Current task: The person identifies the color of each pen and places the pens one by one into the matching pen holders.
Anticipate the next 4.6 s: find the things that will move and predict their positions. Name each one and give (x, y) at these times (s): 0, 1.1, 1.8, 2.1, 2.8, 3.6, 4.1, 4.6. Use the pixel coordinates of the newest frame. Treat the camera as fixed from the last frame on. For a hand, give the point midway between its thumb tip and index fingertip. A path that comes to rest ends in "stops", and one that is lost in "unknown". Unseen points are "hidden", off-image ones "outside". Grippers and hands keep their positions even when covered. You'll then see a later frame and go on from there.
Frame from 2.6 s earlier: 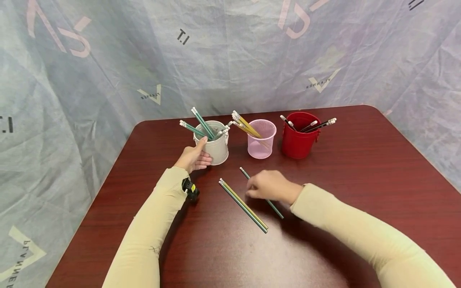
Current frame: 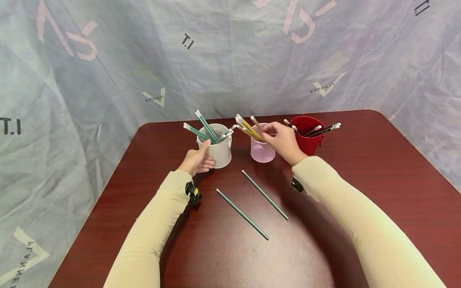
green pencil: (265, 194) (265, 194) (264, 196) (259, 191) (240, 109) (227, 123) (221, 138) hidden
right hand: (265, 132) (261, 137) (265, 195) (265, 193) (238, 117) (228, 124) (224, 123) (230, 189)

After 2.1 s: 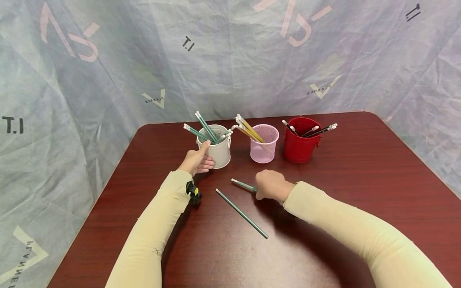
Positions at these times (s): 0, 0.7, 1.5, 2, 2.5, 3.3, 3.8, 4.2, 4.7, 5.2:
green pencil: (258, 190) (240, 109) (227, 123) (221, 137) hidden hidden hidden hidden hidden hidden
green pencil: (242, 214) (242, 214) (242, 214) (242, 214) (242, 214) (245, 194) (277, 168) (268, 142) (240, 127) (232, 126)
right hand: (264, 192) (238, 117) (228, 124) (224, 124) (230, 188) (241, 194) (276, 163) (271, 139) (245, 125) (235, 122)

